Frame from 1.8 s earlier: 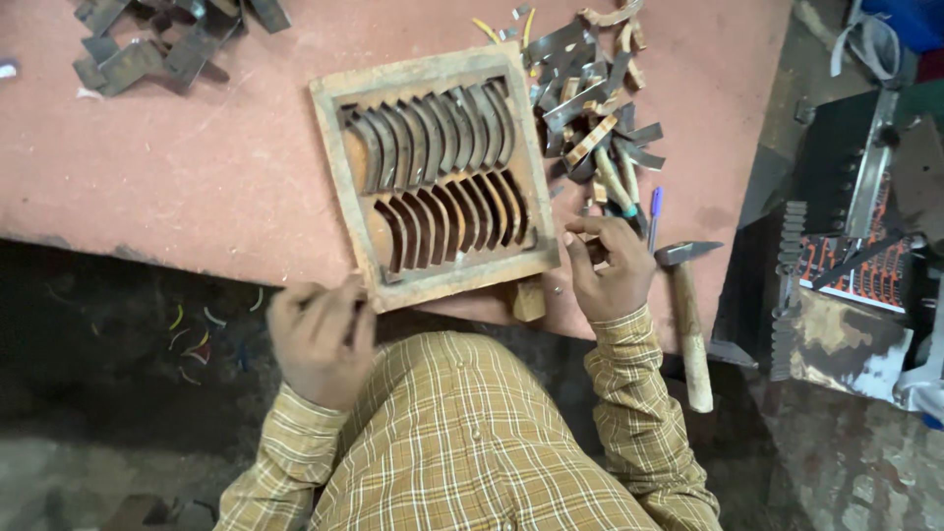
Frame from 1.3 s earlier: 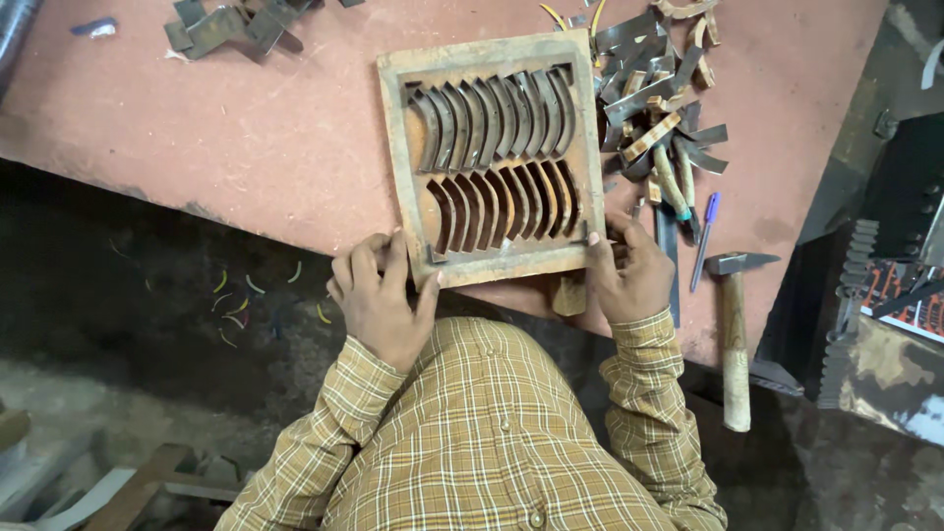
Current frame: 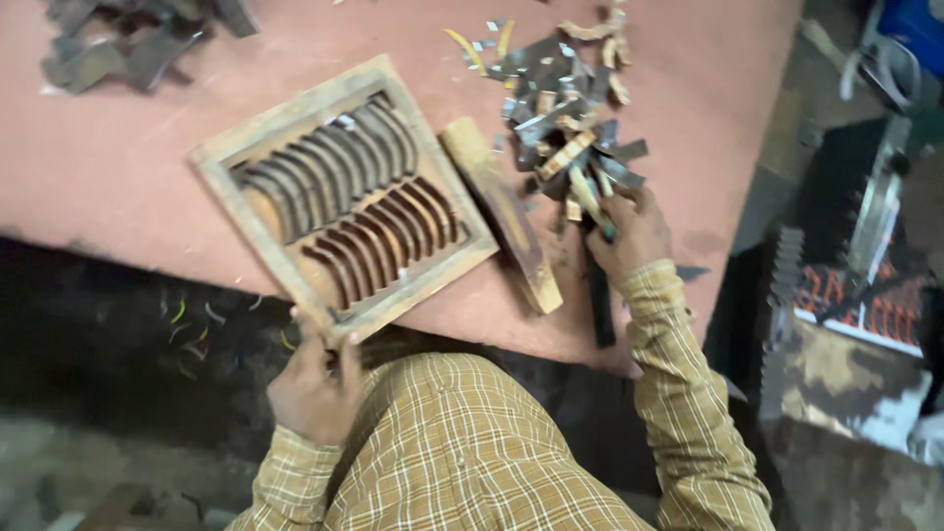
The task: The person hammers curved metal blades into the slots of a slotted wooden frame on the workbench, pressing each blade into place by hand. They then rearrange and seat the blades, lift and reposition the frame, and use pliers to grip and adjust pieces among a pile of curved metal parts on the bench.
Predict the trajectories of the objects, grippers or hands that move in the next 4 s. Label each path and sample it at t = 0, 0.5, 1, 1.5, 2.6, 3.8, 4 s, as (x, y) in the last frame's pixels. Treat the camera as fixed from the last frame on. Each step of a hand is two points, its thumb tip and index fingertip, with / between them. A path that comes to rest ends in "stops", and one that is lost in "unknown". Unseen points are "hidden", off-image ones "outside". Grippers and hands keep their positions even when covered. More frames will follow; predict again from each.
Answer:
slotted wooden frame with curved blades: (344, 202) (365, 200) (384, 197) (407, 205) (404, 208) (420, 211) (420, 214)
pliers with cream and teal handles: (594, 204) (636, 272) (499, 310) (483, 333) (331, 288) (371, 327) (447, 338)
left hand: (352, 339)/(301, 304) (328, 336)/(334, 283) (357, 317)/(357, 270) (390, 351)/(420, 260) (384, 287)/(378, 167) (389, 298)/(399, 175) (382, 298)/(396, 179)
right hand: (598, 231)/(605, 204) (635, 280)/(651, 271) (582, 333)/(570, 297) (583, 397)/(561, 345) (334, 282)/(347, 278) (392, 341)/(417, 317) (455, 333)/(477, 330)

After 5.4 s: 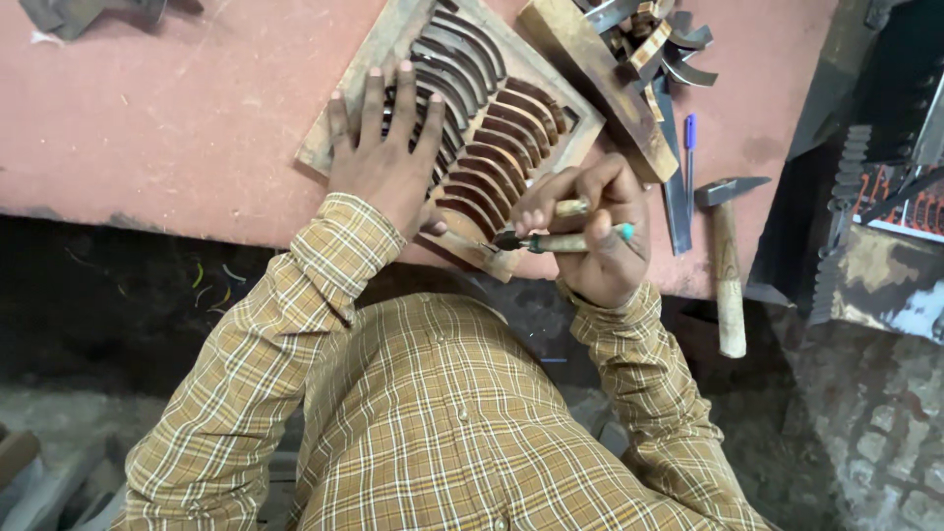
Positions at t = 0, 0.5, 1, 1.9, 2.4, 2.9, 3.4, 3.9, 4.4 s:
slotted wooden frame with curved blades: (454, 125) (451, 129) (455, 125) (447, 127) (447, 123) (437, 124) (370, 137) (367, 132) (378, 142)
pliers with cream and teal handles: (553, 233) (522, 236) (571, 201) (538, 395) (690, 254) outside (613, 163) (552, 197) (575, 223)
left hand: (437, 221)/(437, 91) (438, 214)/(439, 88) (480, 233)/(435, 89) (482, 230)/(429, 81) (510, 292)/(495, 246) (483, 276)/(481, 252) (411, 299)/(395, 203) (479, 256)/(480, 140) (494, 239)/(489, 140)
right hand: (613, 220)/(594, 209) (534, 223)/(537, 224) (677, 130)/(601, 133) (482, 418)/(485, 393) (785, 238)/(776, 213) outside (744, 133)/(693, 106) (654, 149)/(619, 149) (610, 232)/(611, 210)

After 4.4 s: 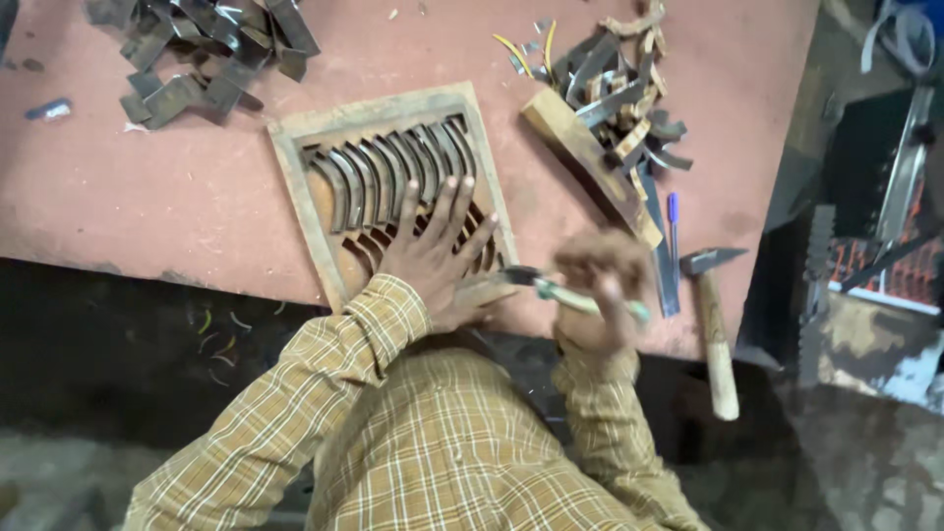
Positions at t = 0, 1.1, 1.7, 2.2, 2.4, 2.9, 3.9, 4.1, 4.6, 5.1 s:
slotted wooden frame with curved blades: (395, 209) (397, 212) (408, 189) stops
pliers with cream and teal handles: (568, 289) (617, 258) (541, 245) (496, 233) (496, 238) (544, 464) (655, 344) (649, 343) (647, 346) (672, 347)
left hand: (497, 297)/(493, 210) (449, 307)/(447, 267) (402, 302)/(427, 268) (463, 230)/(456, 183) (473, 231)/(461, 173) (482, 243)/(471, 165) (466, 289)/(460, 277) (468, 285)/(458, 280) (455, 279)/(457, 275) (453, 303)/(453, 282)
right hand: (597, 298)/(598, 279) (696, 252)/(699, 231) (594, 201)/(572, 184) (519, 180)/(491, 162) (517, 174)/(494, 169) (509, 503)/(504, 477) (674, 340)/(693, 318) (663, 340)/(681, 318) (656, 339)/(672, 319) (710, 343)/(726, 328)

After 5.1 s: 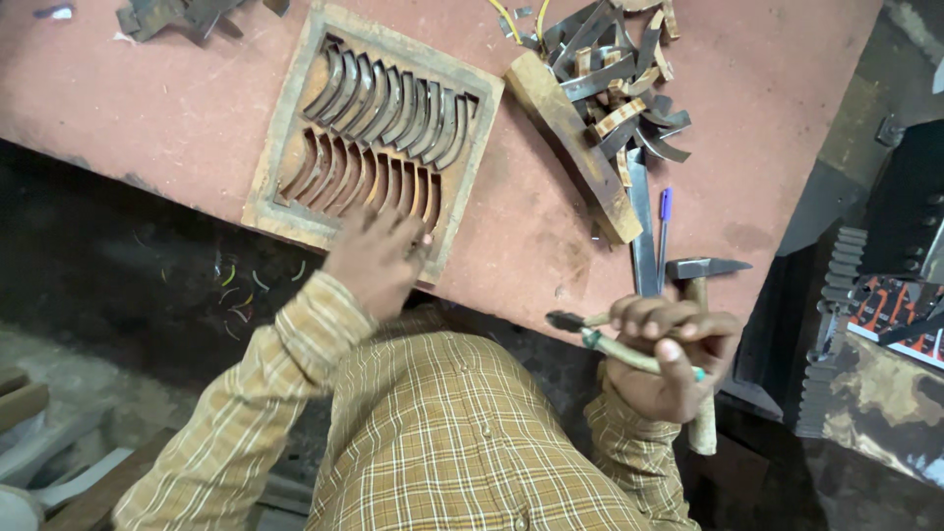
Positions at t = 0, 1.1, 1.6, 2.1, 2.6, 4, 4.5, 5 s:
slotted wooden frame with curved blades: (375, 140) (368, 161) (365, 153) (365, 144) (367, 148) (395, 142) stops
pliers with cream and teal handles: (617, 339) (581, 276) (529, 243) (539, 250) (548, 246) stops
left hand: (412, 266)/(417, 246) (415, 276)/(426, 244) (432, 285)/(436, 238) (446, 294)/(431, 238) (435, 283)/(418, 235) (457, 197)/(460, 200) (442, 160)/(449, 164) (448, 181)/(445, 177)
right hand: (662, 343)/(684, 330) (554, 269)/(570, 256) (517, 239)/(547, 215) (540, 264)/(550, 238) (523, 264)/(529, 234) unknown

